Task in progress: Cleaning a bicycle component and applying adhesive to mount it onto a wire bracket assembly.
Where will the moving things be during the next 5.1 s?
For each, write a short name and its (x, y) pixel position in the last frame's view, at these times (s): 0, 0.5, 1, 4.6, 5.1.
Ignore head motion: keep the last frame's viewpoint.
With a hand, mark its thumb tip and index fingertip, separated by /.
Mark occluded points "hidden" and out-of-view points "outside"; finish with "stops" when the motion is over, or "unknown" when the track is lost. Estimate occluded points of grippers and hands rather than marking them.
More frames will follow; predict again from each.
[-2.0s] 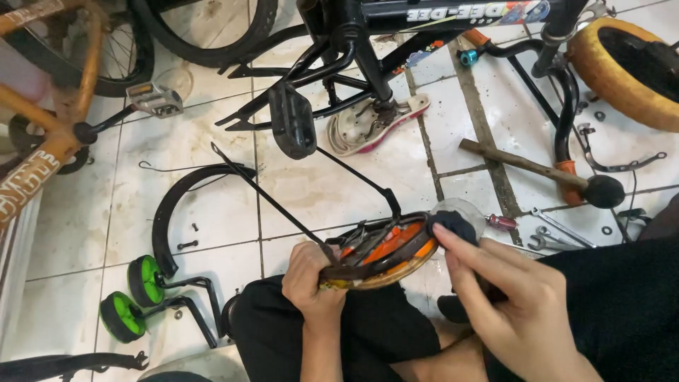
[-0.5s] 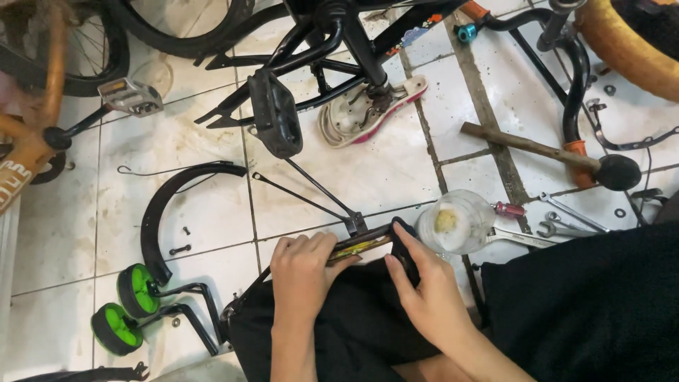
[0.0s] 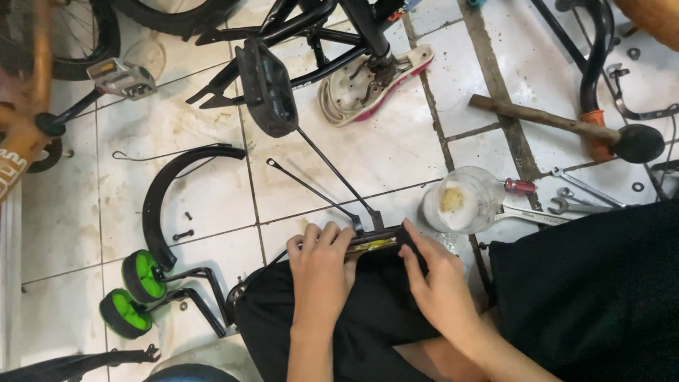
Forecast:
orange padded bike rack with black wire stays: (366, 244) (358, 256) (359, 261) (349, 264) (351, 257)
small black scrubbing pad: (412, 250) (392, 265) (405, 261) (395, 265) (392, 264)
left hand: (352, 256)/(351, 232) (351, 274)/(343, 253) (351, 285)/(339, 260) unknown
right hand: (407, 256)/(406, 224) (384, 269)/(383, 255) (391, 259)/(396, 247) (374, 264)/(370, 260) (373, 267)/(376, 251)

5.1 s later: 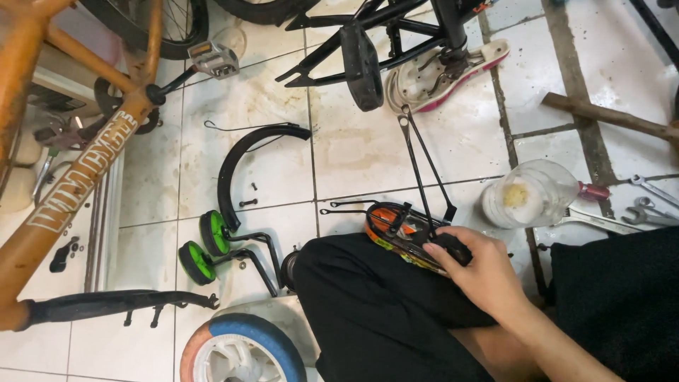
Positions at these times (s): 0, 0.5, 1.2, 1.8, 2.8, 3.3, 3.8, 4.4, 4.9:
orange padded bike rack with black wire stays: (412, 237) (412, 247) (392, 255) (369, 232) (385, 230) (389, 228) (395, 225) (400, 249) (397, 251)
small black scrubbing pad: (453, 248) (449, 255) (473, 259) (458, 244) (422, 277) (441, 263) (476, 236) (443, 269) (435, 265)
right hand: (433, 248)/(437, 234) (429, 255)/(424, 245) (454, 261)/(443, 250) (442, 237)/(445, 219) (410, 278)/(403, 262) (427, 263)/(421, 250) (459, 236)/(453, 220) (451, 287)/(439, 270) (440, 274)/(434, 260)

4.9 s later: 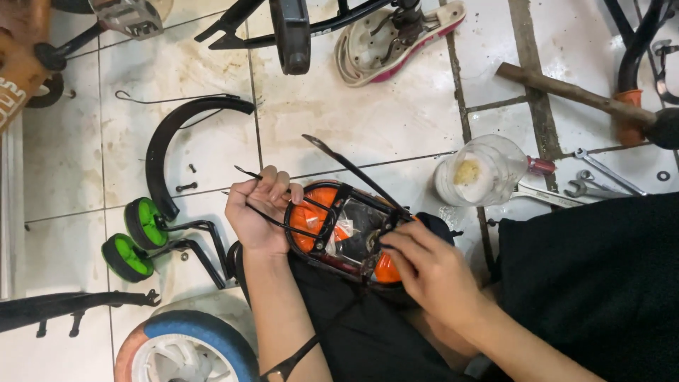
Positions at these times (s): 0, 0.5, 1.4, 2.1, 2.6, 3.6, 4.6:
small black scrubbing pad: (386, 245) (358, 249) (333, 252) (355, 266) (410, 256) (365, 238) (339, 246)
left hand: (251, 180)/(258, 189) (246, 180)/(256, 192) (234, 182)/(246, 193) stops
right hand: (392, 255)/(384, 241) (380, 255)/(369, 240) (350, 265)/(336, 254) (375, 273)/(357, 266) (414, 275)/(395, 244) (372, 253)/(363, 235) (333, 249)/(326, 234)

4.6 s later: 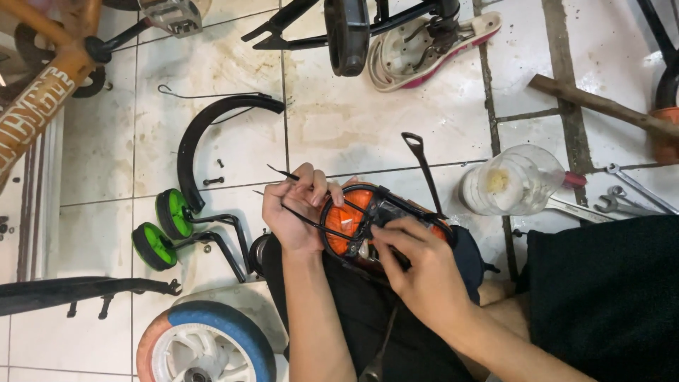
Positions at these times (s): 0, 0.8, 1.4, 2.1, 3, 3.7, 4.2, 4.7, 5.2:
small black scrubbing pad: (388, 246) (376, 222) (374, 253) (381, 229) (392, 211) (383, 200) (387, 197) (341, 224) (345, 218)
left hand: (285, 180)/(296, 192) (284, 188)/(299, 197) (289, 188)/(302, 199) (282, 193)/(299, 204) (288, 191)/(302, 201) (286, 192)/(302, 201) (289, 192)/(303, 199) (294, 192)/(306, 196) (296, 187)/(308, 191)
right hand: (382, 248)/(375, 233) (380, 246)/(369, 219) (383, 263)/(366, 250) (388, 252)/(375, 233) (392, 242)/(384, 213) (391, 237)/(377, 198) (386, 237)/(380, 193) (363, 249)/(333, 230) (363, 238)/(339, 232)

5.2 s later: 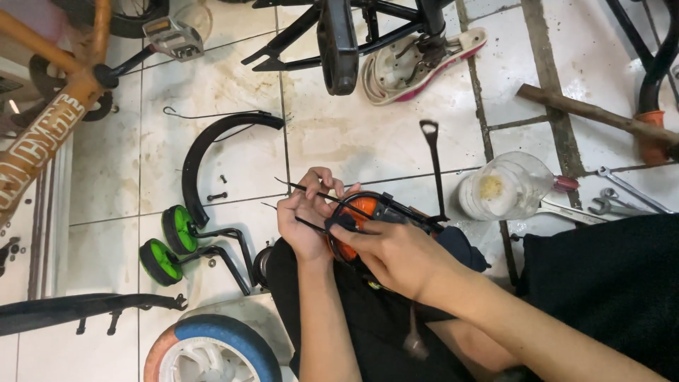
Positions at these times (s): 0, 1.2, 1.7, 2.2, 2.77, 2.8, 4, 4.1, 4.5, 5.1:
orange padded bike rack with black wire stays: (384, 236) (393, 236) (399, 239) (404, 236) (399, 233) (398, 233) (406, 215) (405, 213) (399, 225) (392, 230)
small black scrubbing pad: (342, 225) (397, 271) (421, 246) (462, 239) (482, 233) (485, 231) (484, 244) (486, 241) (473, 253) (449, 257)
left hand: (293, 196)/(305, 199) (294, 188)/(308, 196) (299, 190)/(316, 195) (303, 190)/(321, 192) (301, 188)/(314, 195) (302, 188)/(314, 196) (329, 181)/(327, 185) (328, 180)/(326, 182) (327, 184)/(327, 183) (314, 191)/(317, 185)
right hand: (360, 244)/(337, 239) (417, 280)/(381, 288) (462, 282)/(422, 249) (486, 278)/(460, 249) (497, 269)/(468, 242) (500, 266)/(470, 233) (470, 240)/(461, 232) (472, 239)/(462, 231) (457, 251)/(447, 241) (460, 269)/(438, 256)

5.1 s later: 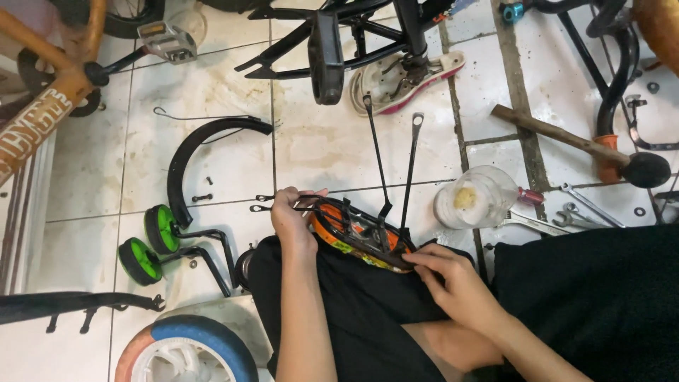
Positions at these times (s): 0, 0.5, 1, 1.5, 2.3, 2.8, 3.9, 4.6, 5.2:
orange padded bike rack with black wire stays: (363, 236) (358, 234) (353, 234) (352, 235) (349, 231) (353, 234) (358, 229) (368, 244) (371, 243)
small black scrubbing pad: (414, 262) (414, 261) (409, 267) (410, 269) (360, 243) (413, 228) (463, 278) hidden hidden
left hand: (290, 195)/(294, 190) (290, 194)/(295, 187) (288, 192)/(296, 187) (285, 188)/(303, 189) (295, 199)/(300, 191) (290, 190)/(297, 183) (283, 202)/(286, 192) (271, 196)/(278, 196) (277, 193)/(287, 192)
right hand: (423, 274)/(404, 261) (426, 273)/(407, 258) (411, 277)/(393, 261) (403, 273)/(397, 259) (353, 253)/(347, 240) (419, 236)/(413, 225) (467, 283)/(458, 283) (459, 205)/(444, 207) (468, 217)/(472, 228)

